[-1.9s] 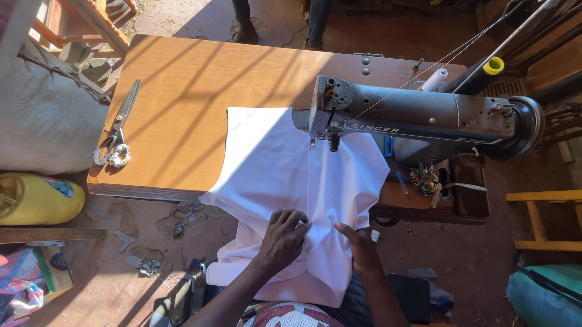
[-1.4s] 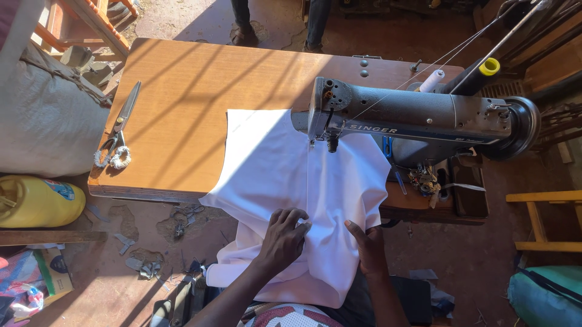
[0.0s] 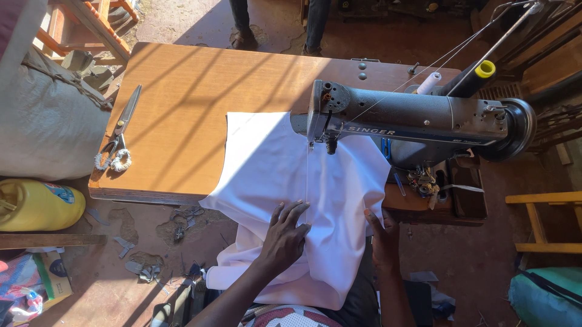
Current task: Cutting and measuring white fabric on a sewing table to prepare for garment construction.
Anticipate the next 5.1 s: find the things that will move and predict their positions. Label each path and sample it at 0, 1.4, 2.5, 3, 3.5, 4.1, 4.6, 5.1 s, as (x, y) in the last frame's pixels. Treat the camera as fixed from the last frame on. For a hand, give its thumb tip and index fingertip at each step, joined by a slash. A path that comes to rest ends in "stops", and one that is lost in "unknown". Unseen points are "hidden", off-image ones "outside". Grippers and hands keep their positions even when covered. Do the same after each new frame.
right hand: (368, 213)/(366, 204) (383, 222)/(370, 233) (385, 220)/(371, 239) stops

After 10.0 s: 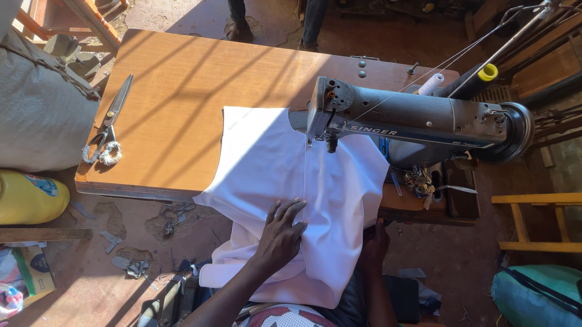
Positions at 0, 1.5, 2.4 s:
right hand: (382, 222)/(365, 236) (373, 195)/(392, 180) (410, 200)/(413, 193)

